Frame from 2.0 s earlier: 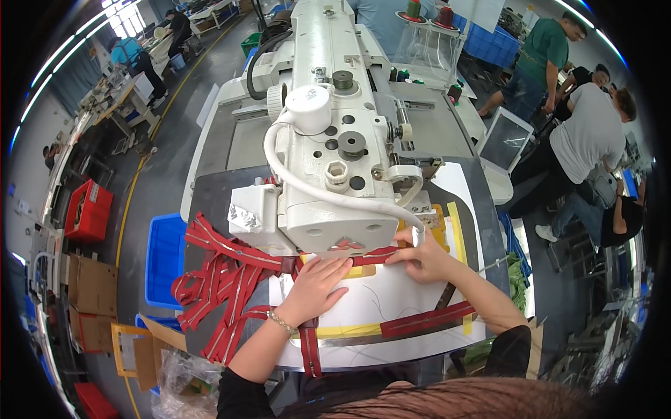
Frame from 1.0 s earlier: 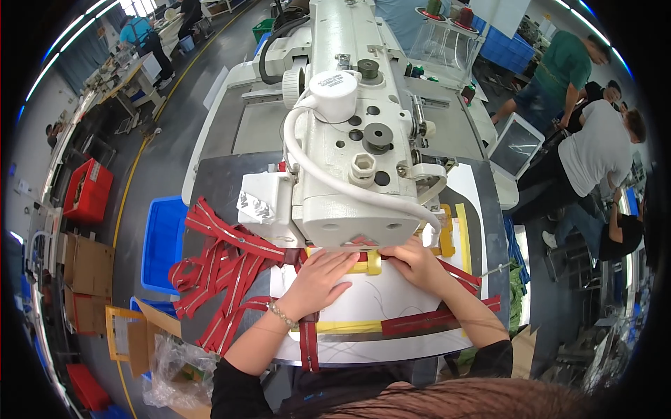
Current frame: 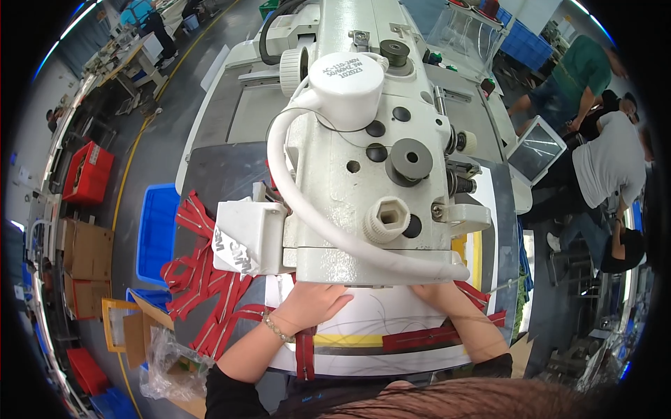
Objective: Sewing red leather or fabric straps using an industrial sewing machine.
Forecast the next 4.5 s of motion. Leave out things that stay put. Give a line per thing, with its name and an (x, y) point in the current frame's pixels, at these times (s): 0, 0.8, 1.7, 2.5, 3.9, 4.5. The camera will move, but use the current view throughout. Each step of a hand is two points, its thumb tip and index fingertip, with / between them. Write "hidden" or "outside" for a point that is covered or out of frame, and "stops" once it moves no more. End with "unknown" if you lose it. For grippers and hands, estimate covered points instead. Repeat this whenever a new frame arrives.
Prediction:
left hand: (345, 299)/(346, 284) (329, 302)/(332, 286) (341, 295)/(346, 273) (332, 303)/(335, 284) (342, 292)/(353, 279) (349, 286)/(362, 267)

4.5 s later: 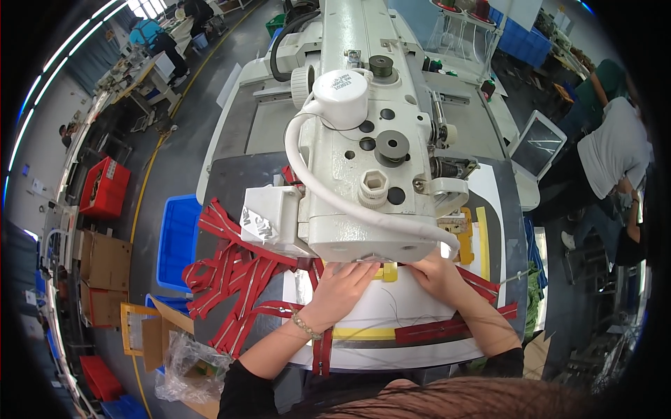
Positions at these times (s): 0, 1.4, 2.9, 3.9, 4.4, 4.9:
red zipper with leather end tab: (474, 281) (447, 268) (447, 267) (450, 266) (445, 266) (453, 252)
left hand: (362, 282)/(375, 263) (363, 279)/(371, 262) (360, 274)/(370, 254) (356, 271)/(369, 253) (348, 271)/(358, 251) (353, 260)/(345, 239)
right hand: (414, 267)/(402, 258) (390, 275)/(384, 253) (391, 276)/(384, 256) (390, 274)/(384, 254) (387, 274)/(383, 266) (392, 261)/(386, 250)

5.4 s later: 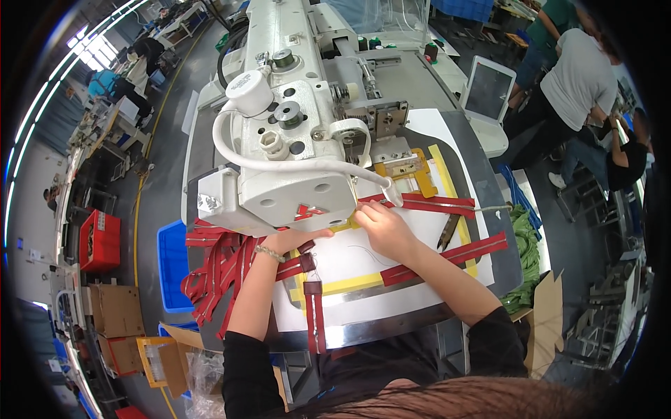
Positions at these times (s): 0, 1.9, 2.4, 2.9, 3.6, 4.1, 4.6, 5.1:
red zipper with leather end tab: (425, 203) (389, 278) (362, 320) (362, 315) (360, 304) (363, 302) (362, 302) (355, 306)
left hand: (333, 235)/(323, 221) (347, 257)/(341, 248) (352, 270)/(349, 261) (362, 301)/(370, 285) (359, 290)/(363, 261) (358, 293)/(363, 256) (355, 291)/(356, 247) (349, 310)/(356, 293)
right hand: (370, 226)/(358, 218) (389, 282)/(400, 287) (367, 333)/(366, 343) (371, 248)/(355, 240) (365, 271)/(376, 275) (366, 264)/(377, 275) (365, 263)/(376, 276) (360, 276)/(364, 287)

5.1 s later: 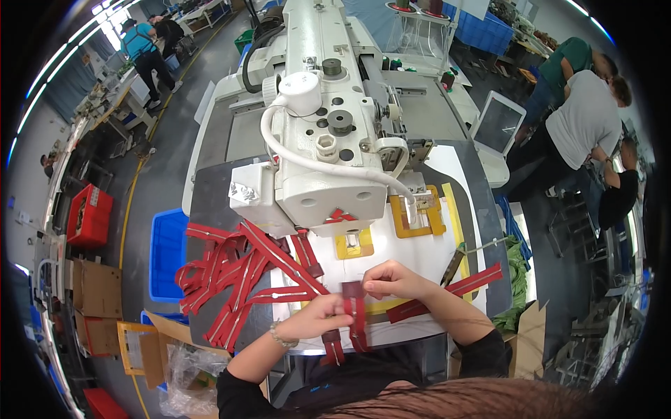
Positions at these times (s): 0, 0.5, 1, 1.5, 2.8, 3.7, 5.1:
red zipper with leather end tab: (332, 348) (279, 364) hidden hidden hidden hidden hidden
pile of red zippers: (231, 278) (228, 279) (239, 266) (237, 245) stops
left hand: (349, 319)/(357, 304) (298, 292)/(285, 263) (241, 323)/(210, 303) (211, 272)/(203, 258) (279, 291)/(292, 292) (469, 283)/(484, 280) (439, 414)/outside
right hand: (365, 287)/(366, 298) (365, 285)/(361, 290) (400, 278)/(396, 280) (435, 280)/(431, 280) (391, 382)/(392, 380) outside outside

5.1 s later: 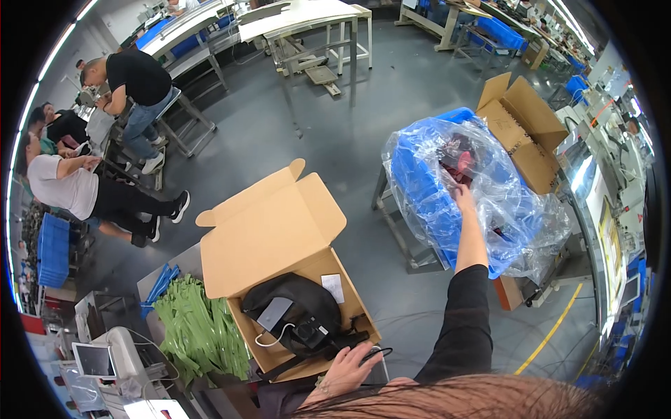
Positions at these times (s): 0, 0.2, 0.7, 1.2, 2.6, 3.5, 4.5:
small dark red leather piece: hidden hidden hidden (466, 167) (440, 191) (353, 142) hidden
left hand: (361, 371)/(374, 355) (311, 386)/(314, 379) (257, 409)/(256, 406) outside outside unknown
right hand: (456, 187)/(460, 185) (465, 184)/(470, 186) (475, 181)/(478, 184) (467, 175)/(470, 178) (441, 193)/(444, 190) (366, 145)/(370, 136) outside

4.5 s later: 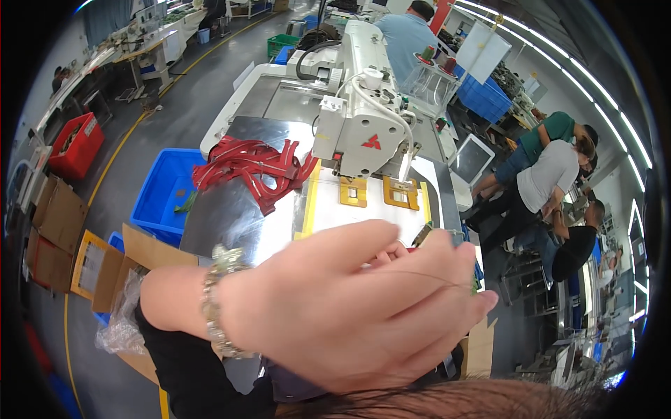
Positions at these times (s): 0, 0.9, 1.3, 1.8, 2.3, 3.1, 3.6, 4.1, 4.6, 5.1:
small dark red leather piece: hidden (370, 243) (363, 229) (356, 213) (354, 219) stops
left hand: (428, 308)/(466, 299) (345, 254)/(367, 247) (357, 241)/(364, 233) (356, 220)/(354, 216) (352, 226)/(349, 224) (352, 224)/(347, 225) (353, 224)/(345, 225) (353, 224)/(345, 225) (353, 220)/(346, 216) (353, 217)/(354, 221)
right hand: (376, 252)/(379, 251) (375, 244)/(380, 250) (367, 222)/(370, 229) (359, 216)/(360, 219) (356, 229)/(357, 221) (355, 228)/(358, 224) (355, 228)/(358, 225) (354, 227)/(358, 225) (356, 225)/(358, 225) (358, 223)/(358, 223)

